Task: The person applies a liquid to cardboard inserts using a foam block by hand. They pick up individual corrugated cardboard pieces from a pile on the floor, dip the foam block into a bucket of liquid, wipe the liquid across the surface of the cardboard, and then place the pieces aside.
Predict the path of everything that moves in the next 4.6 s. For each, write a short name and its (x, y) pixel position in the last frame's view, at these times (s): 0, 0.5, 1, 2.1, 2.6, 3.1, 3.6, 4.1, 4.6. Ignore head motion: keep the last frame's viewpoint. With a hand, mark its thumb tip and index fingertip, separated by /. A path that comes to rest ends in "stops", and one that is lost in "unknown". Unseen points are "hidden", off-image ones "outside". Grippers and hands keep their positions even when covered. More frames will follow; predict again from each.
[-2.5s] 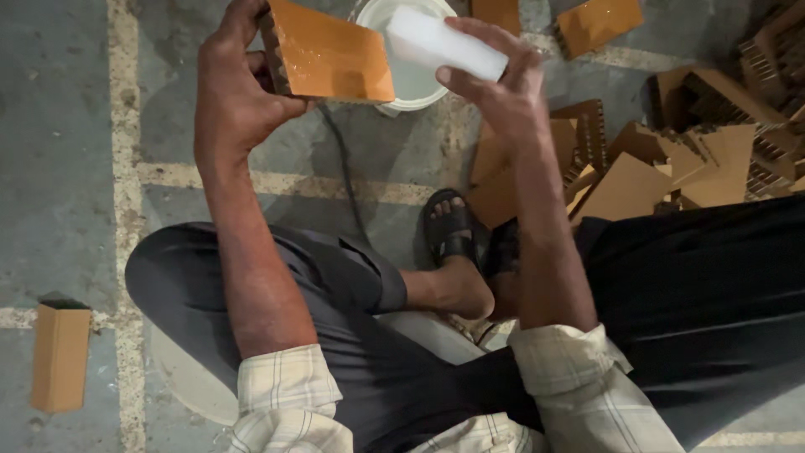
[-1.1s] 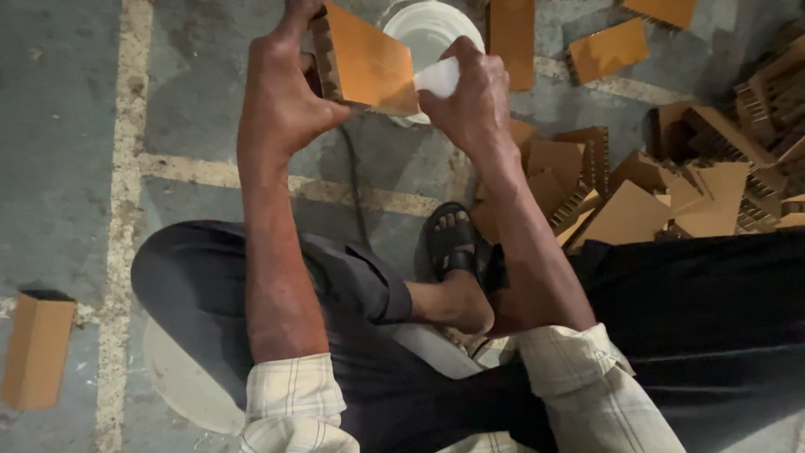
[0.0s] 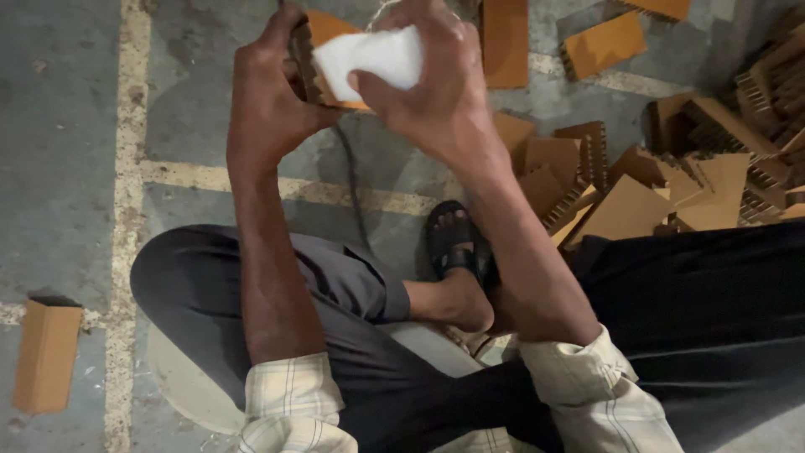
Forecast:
white foam block: (369, 60) (431, 71) (402, 14) (415, 55) (388, 90) (396, 20) outside outside outside
brown honeycomb cardboard piece: (330, 38) (357, 69) (358, 69) (345, 67) (344, 57) (353, 76) (365, 77) (614, 22) (591, 71)
left hand: (352, 104)/(319, 17) (347, 111)/(313, 16) (351, 95)/(312, 12) (356, 100)/(312, 4) (357, 98)/(316, 9) (351, 101)/(314, 6) (348, 98)/(308, 12) (454, 87)/outside (538, 82)/(519, 81)
right hand: (359, 72)/(388, 22) (421, 73)/(452, 41) (397, 23)/outside (406, 69)/(427, 17) (390, 102)/(406, 55) (400, 32)/outside outside unknown

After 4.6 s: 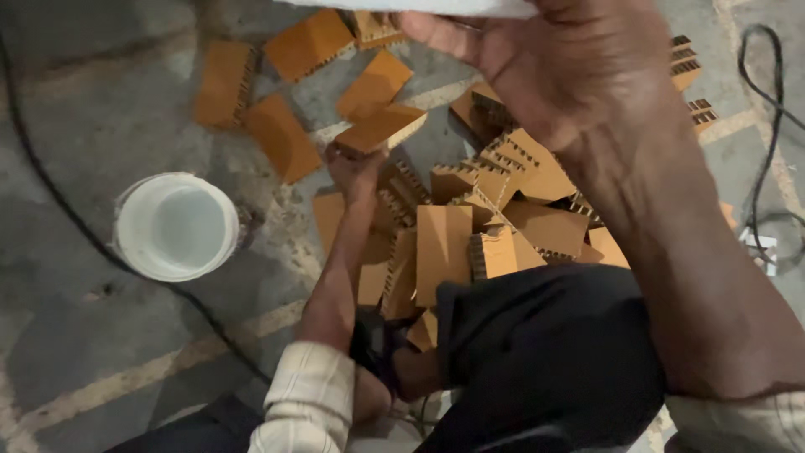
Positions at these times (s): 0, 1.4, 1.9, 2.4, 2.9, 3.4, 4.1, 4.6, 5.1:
white foam block: (440, 6) hidden hidden hidden (161, 203) (53, 228) (207, 212) (197, 211) (202, 222)
brown honeycomb cardboard piece: (381, 130) (417, 125) stops
brown honeycomb cardboard piece: (375, 262) (375, 262) (360, 259) (391, 280) (82, 361) (11, 401) (0, 388) (17, 367) (27, 362)
left hand: (364, 143)/(351, 147) (369, 162)/(359, 163) (372, 254)/(341, 223) (370, 274)/(345, 247) (82, 344)/(17, 325) (31, 350)/outside (97, 364)/outside (106, 353)/outside (102, 346)/outside

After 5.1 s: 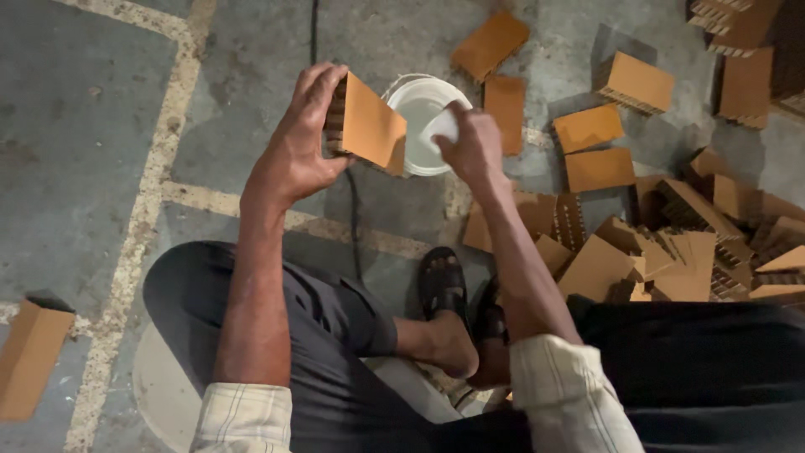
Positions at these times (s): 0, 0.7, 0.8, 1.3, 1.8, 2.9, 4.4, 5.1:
white foam block: (440, 128) (474, 136) (464, 135) (431, 98) (450, 130) (441, 111) (438, 117) (438, 154)
brown honeycomb cardboard piece: (370, 125) (381, 129) (380, 132) (384, 129) (377, 127) (383, 137) (382, 137) (380, 120)
left hand: (359, 156)/(348, 64) (365, 157)/(357, 71) (367, 157)/(363, 75) (382, 147)/(380, 70) (372, 151)/(371, 70) (389, 157)/(379, 89) (384, 151)/(381, 85) (382, 149)/(372, 79)
right hand: (435, 142)/(448, 111) (483, 132)/(488, 128) (474, 129)/(480, 125) (433, 102)/(447, 90) (447, 134)/(461, 115) (444, 115)/(452, 96) (435, 131)/(444, 97) (442, 169)/(438, 137)

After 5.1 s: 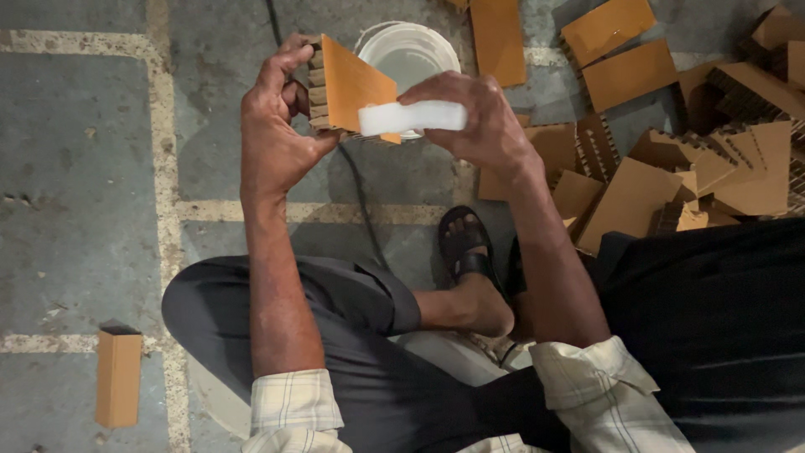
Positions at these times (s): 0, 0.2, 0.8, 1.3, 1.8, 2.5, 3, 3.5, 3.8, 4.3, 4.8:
white foam block: (411, 118) (414, 118) (405, 60) (392, 99) (395, 96) (430, 42) (423, 101) (424, 105) (432, 91) (432, 97) (405, 57)
brown honeycomb cardboard piece: (353, 87) (352, 86) (354, 91) (341, 84) (342, 82) (349, 84) (339, 83) (331, 82) (334, 86) stops
left hand: (352, 126)/(314, 54) (352, 125)/(313, 52) (349, 119)/(313, 57) (345, 122)/(307, 59) (345, 120)/(305, 66) (339, 115)/(296, 66) (334, 114)/(287, 62) (325, 108)/(278, 61) (326, 110)/(276, 61) (324, 116)/(274, 65) (325, 118)/(281, 68)
right hand: (420, 133)/(404, 99) (415, 131)/(406, 95) (410, 75)/(415, 40) (396, 117)/(400, 81) (401, 114)/(409, 77) (431, 62)/(439, 25) (430, 114)/(427, 79) (423, 118)/(429, 89) (434, 101)/(435, 75) (434, 108)/(430, 86) (408, 72)/(412, 44)

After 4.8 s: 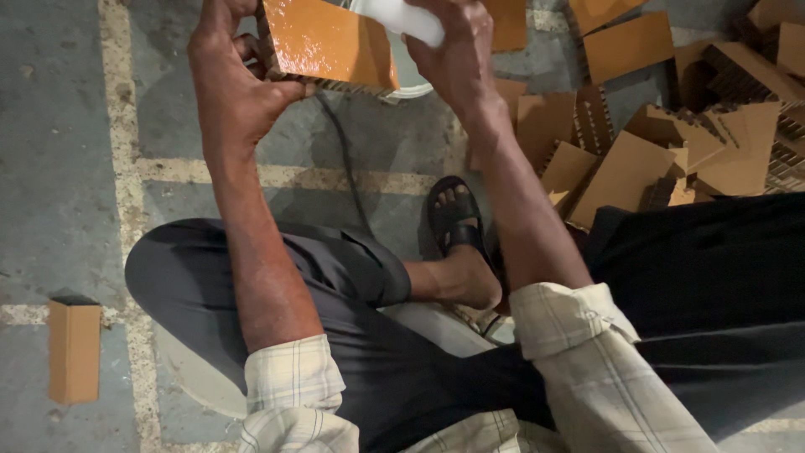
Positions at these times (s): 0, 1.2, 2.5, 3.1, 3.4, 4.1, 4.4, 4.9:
white foam block: (402, 16) (380, 64) (398, 67) (345, 57) outside outside outside outside
brown honeycomb cardboard piece: (331, 44) (315, 38) (320, 38) (315, 27) (329, 58) (323, 78) (409, 72) (339, 91)
left hand: (317, 77)/(269, 14) (318, 76)/(260, 7) (324, 75)/outside (328, 84)/outside (326, 81)/outside (323, 104)/(276, 50) (384, 107)/(338, 44) (326, 146)/(275, 88)
right hand: (405, 34)/(411, 2) (384, 78)/(377, 42) (396, 82)/(397, 36) (354, 68)/(340, 28) outside (347, 16)/outside (253, 44)/(258, 19) outside

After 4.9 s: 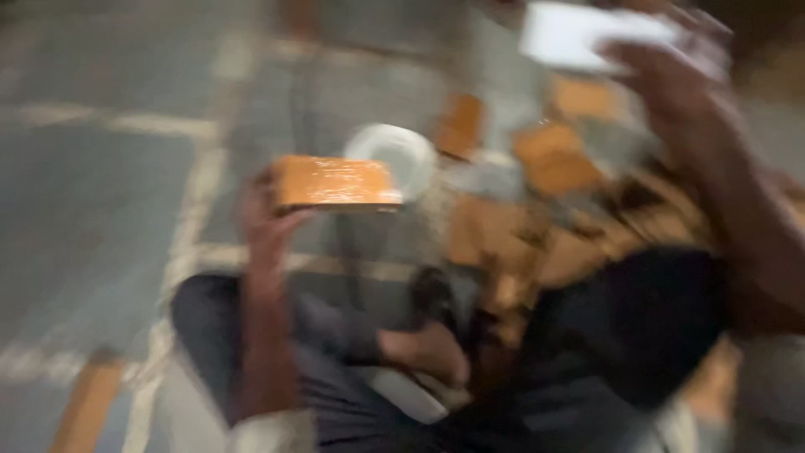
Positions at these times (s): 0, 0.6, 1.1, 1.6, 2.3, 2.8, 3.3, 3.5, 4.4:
white foam block: (591, 38) (670, 101) (640, 95) (631, 92) (664, 78) (695, 70) (657, 80) (632, 84) (609, 117)
brown honeycomb cardboard piece: (337, 182) (484, 177) (473, 175) (469, 176) (508, 172) stops
brown honeycomb cardboard piece: (468, 230) (468, 230) (468, 230) (468, 230) (468, 230) (468, 230) (468, 230) (468, 230) (506, 271)
left hand: (321, 217)/(293, 175) (490, 199)/(446, 165) (478, 189)/(448, 176) (468, 200)/(430, 183) (527, 250)/(507, 207) (550, 275)/(552, 232) (578, 272)/(612, 249) (515, 220)/(512, 202) (489, 261)/(497, 228)
right hand: (574, 66)/(566, 76) (696, 90)/(698, 90) (682, 94)/(704, 95) (669, 89)/(670, 93) (708, 54)/(721, 46) (719, 61)/(741, 36) (737, 71)/(730, 35) (640, 96)/(659, 63) (622, 128)/(625, 99)

